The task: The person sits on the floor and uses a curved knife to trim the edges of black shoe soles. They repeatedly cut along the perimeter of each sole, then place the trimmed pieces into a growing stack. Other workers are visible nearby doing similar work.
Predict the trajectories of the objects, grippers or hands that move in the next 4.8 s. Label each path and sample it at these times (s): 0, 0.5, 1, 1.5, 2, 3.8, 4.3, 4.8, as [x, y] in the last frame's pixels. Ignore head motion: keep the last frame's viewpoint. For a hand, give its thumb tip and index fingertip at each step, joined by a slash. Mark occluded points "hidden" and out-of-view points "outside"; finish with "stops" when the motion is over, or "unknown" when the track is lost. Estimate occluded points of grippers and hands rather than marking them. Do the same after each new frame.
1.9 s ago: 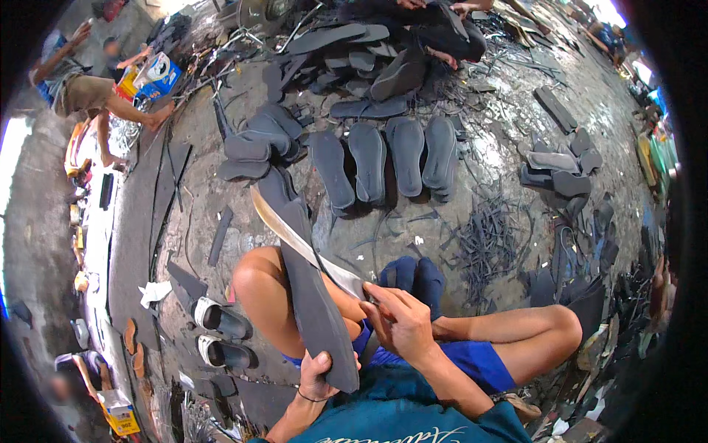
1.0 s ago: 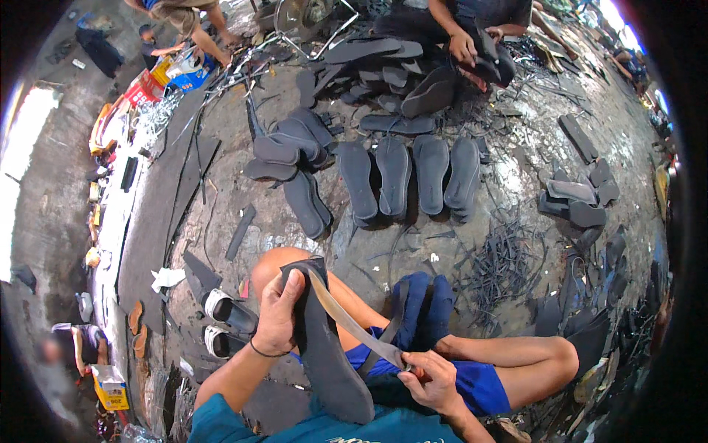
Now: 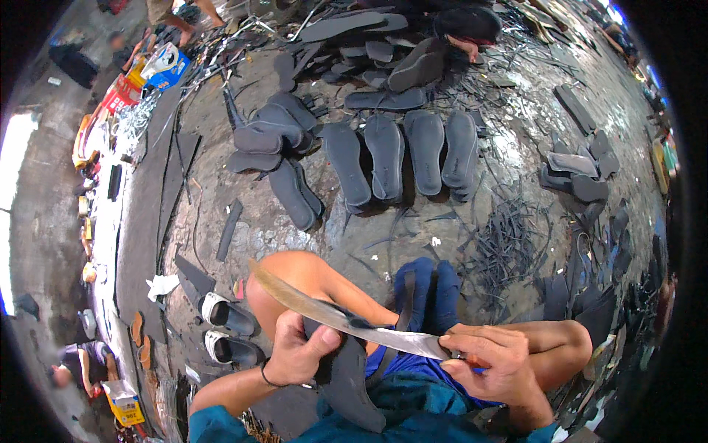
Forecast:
curved knife with orange handle: [371, 333] [379, 309] [377, 259] [388, 337] [375, 349] [564, 258] [573, 189] [546, 226]
black shoe sole: [343, 371] [364, 366] [325, 307] [309, 280] [311, 296] hidden hidden hidden
black shoe sole: hidden hidden hidden hidden hidden hidden [555, 154] [516, 221]
black shoe sole: [572, 164] [572, 164] [572, 164] [572, 164] [572, 164] [572, 164] [572, 164] [541, 229]
left hand: [336, 330]/[339, 311] [393, 354]/[389, 312] [341, 319]/[378, 290] [319, 299]/[346, 280] [334, 333]/[347, 319] [510, 212]/[512, 195] [538, 196]/[555, 161] [496, 267]/[508, 233]
right hand: [439, 363]/[448, 339] [456, 333]/[429, 276] [431, 338]/[426, 293] [434, 381]/[446, 361] [419, 389]/[427, 369] [545, 288]/[548, 296] [564, 186]/[568, 200] [532, 252]/[534, 262]

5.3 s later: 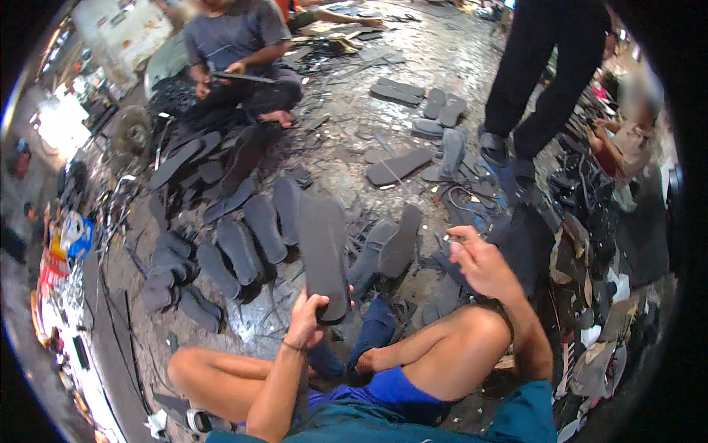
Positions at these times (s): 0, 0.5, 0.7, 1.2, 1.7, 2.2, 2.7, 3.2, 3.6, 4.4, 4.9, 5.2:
curved knife with orange handle: [451, 239] [307, 356] [304, 375] [277, 383] [264, 395] [221, 347] [275, 361] [283, 398] [218, 360] [322, 423] [306, 399] [341, 359]
black shoe sole: [324, 257] [211, 351] [207, 352] [213, 359] [214, 369] [225, 374] [243, 392] [238, 405] [244, 407] outside [262, 434] [202, 349]
left hand: [324, 295]/[324, 280] [221, 353]/[238, 343] [212, 352]/[225, 342] [225, 373]/[237, 362] [228, 389]/[247, 386] [233, 393]/[257, 385] [197, 363]/[203, 354] [189, 369]/[197, 362] [208, 375]/[209, 363] [271, 436]/[271, 417] [268, 430]/[273, 410] [227, 360]/[220, 345]
right hand: [446, 249]/[447, 236] [353, 393]/[354, 375] [354, 401]/[354, 385] [328, 405]/[325, 389] [308, 409]/[304, 394] [257, 363]/[253, 350] [282, 371]/[278, 351] [329, 411]/[325, 397] [271, 374]/[266, 361] [379, 421]/[371, 406] [324, 398]/[317, 386] [344, 366]/[341, 351]

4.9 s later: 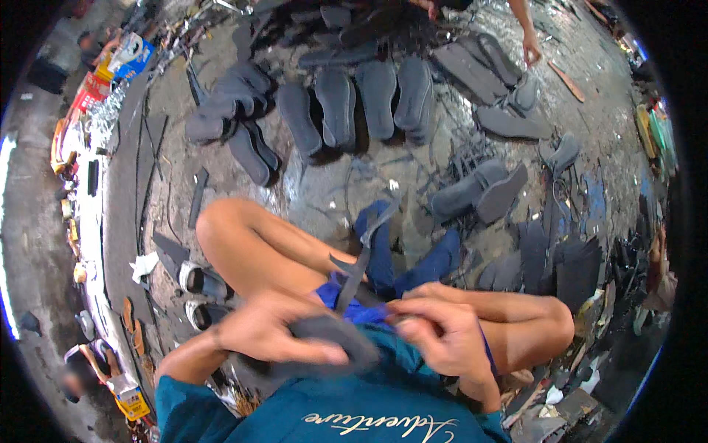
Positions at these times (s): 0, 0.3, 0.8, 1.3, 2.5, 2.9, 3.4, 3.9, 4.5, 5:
curved knife with orange handle: [382, 318] [443, 288] [374, 303] [311, 272] [358, 165] [334, 295] [327, 292] [353, 255] [379, 243] [384, 267]
black shoe sole: [310, 349] [278, 199] [289, 237] [279, 257] [285, 277] [271, 302] [282, 321] [275, 297] [261, 212] [286, 192]
left hand: [325, 348]/[337, 319] [312, 229]/[304, 202] [304, 260]/[330, 251] [292, 300]/[310, 284] [269, 220]/[281, 220] [242, 241]/[262, 237] [277, 289]/[300, 280] [329, 305]/[328, 258] [267, 206]/[288, 186] [292, 188]/[317, 171]
right hand: [406, 327]/[403, 307] [444, 298]/[447, 279] [414, 347]/[422, 329] [361, 316]/[365, 296] [382, 235]/[418, 196] [376, 328]/[383, 311] [397, 327]/[402, 304] [393, 290]/[361, 240] [384, 275]/[385, 248] [409, 316]/[423, 298]

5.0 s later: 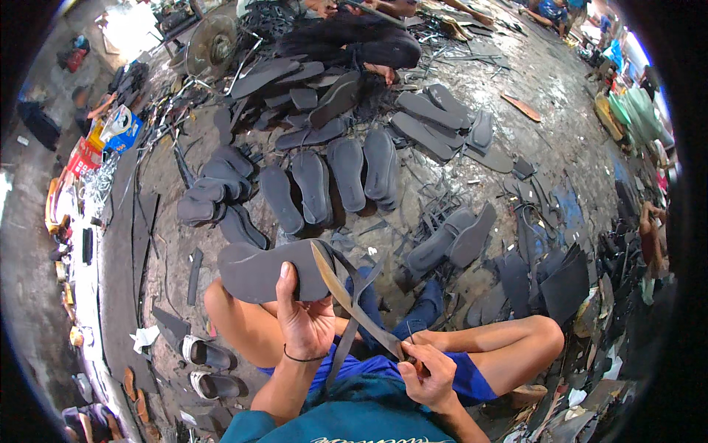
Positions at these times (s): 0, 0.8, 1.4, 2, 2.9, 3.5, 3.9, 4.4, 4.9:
curved knife with orange handle: [368, 323] [345, 346] [295, 338] [397, 244] [492, 230] [488, 250] [495, 253] [496, 239] [489, 227]
black shoe sole: [279, 271] [285, 316] [287, 271] [320, 230] [322, 232] [355, 212] [309, 186] [291, 193] [335, 186]
black shoe sole: [472, 236] [472, 236] [472, 236] [472, 236] [472, 236] [478, 235] [479, 230] [470, 223] [458, 208]
left hand: [283, 268]/[301, 252] [303, 339]/[311, 316] [295, 287]/[316, 263] [344, 287]/[346, 271] [351, 287]/[348, 281] [357, 254]/[343, 233] [315, 214]/[302, 203] [304, 221]/[289, 212] [331, 219]/[320, 207]
right hand: [398, 361]/[406, 344] [395, 383]/[398, 362] [351, 336]/[355, 316] [367, 295]/[374, 289] [478, 237]/[502, 240] [461, 246]/[484, 258] [472, 250]/[492, 254] [478, 242]/[483, 249] [467, 233]/[472, 238]

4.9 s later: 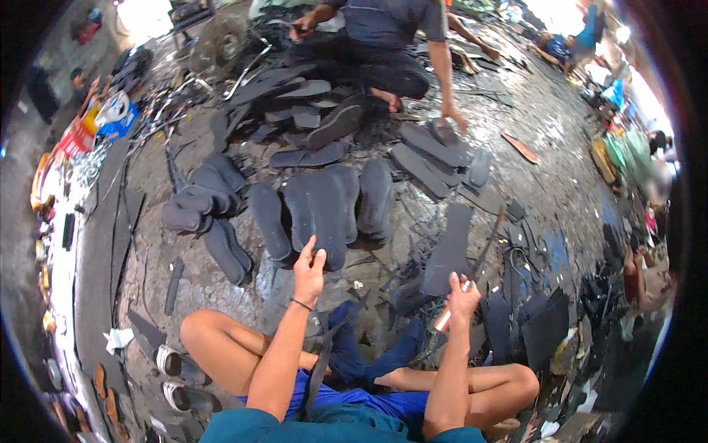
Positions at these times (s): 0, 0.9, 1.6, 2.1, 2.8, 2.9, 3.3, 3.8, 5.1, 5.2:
curved knife with orange handle: [476, 269] [335, 378] [302, 382] [279, 328] [310, 371] [314, 383] [322, 395] [308, 392] [338, 388] [337, 388]
black shoe sole: [448, 250] [276, 343] [273, 368] [273, 375] [264, 387] [261, 394] [272, 405] [284, 415] [268, 341] [267, 338]
left hand: [318, 250]/[308, 235] [266, 336]/[272, 320] [263, 366]/[263, 348] [267, 372]/[274, 361] [234, 329]/[248, 320] [235, 339]/[250, 331] [260, 375]/[269, 367] [288, 399]/[299, 389] [277, 353]/[293, 335] [276, 354]/[292, 336]
right hand: [453, 274]/[457, 278] [379, 411]/[383, 394] [345, 414]/[347, 399] [314, 357]/[317, 342] [358, 398]/[365, 382] [356, 411]/[361, 395] [377, 415]/[383, 400] [375, 419]/[378, 397] [376, 419]/[386, 404] [377, 422]/[387, 407]

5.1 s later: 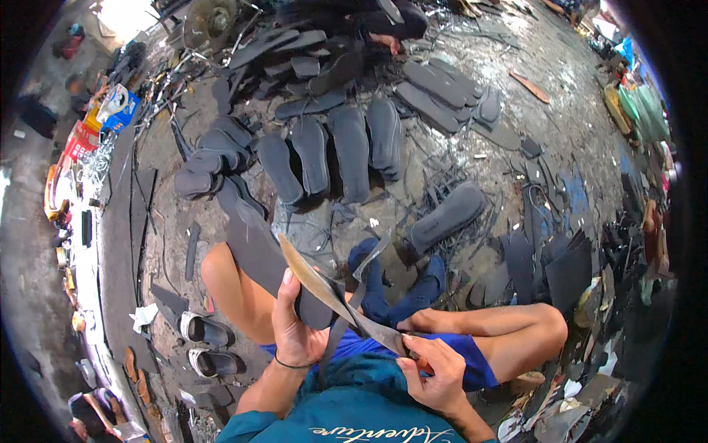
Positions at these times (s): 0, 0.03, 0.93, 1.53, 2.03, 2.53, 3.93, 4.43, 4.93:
curved knife with orange handle: [356, 320] [355, 320] [319, 313] [334, 276] [335, 326] [309, 276] [476, 221] [376, 316] [339, 306]
black shoe sole: [277, 264] [276, 263] [278, 289] [319, 312] [288, 327] [303, 340] [277, 225] [290, 257] [292, 284]
left hand: [286, 277]/[304, 258] [286, 279]/[304, 262] [282, 315]/[304, 314] [305, 286]/[296, 263] [251, 272]/[265, 262] [288, 299]/[292, 281] [208, 227]/[219, 213] [298, 267]/[320, 260] [309, 315]/[314, 300]
right hand: [397, 357]/[408, 338] [398, 361]/[409, 342] [364, 341]/[367, 323] [323, 300]/[334, 275] [380, 356]/[384, 338] [366, 308]/[367, 287] [481, 289]/[469, 271] [412, 356]/[419, 340] [379, 345]/[383, 328]

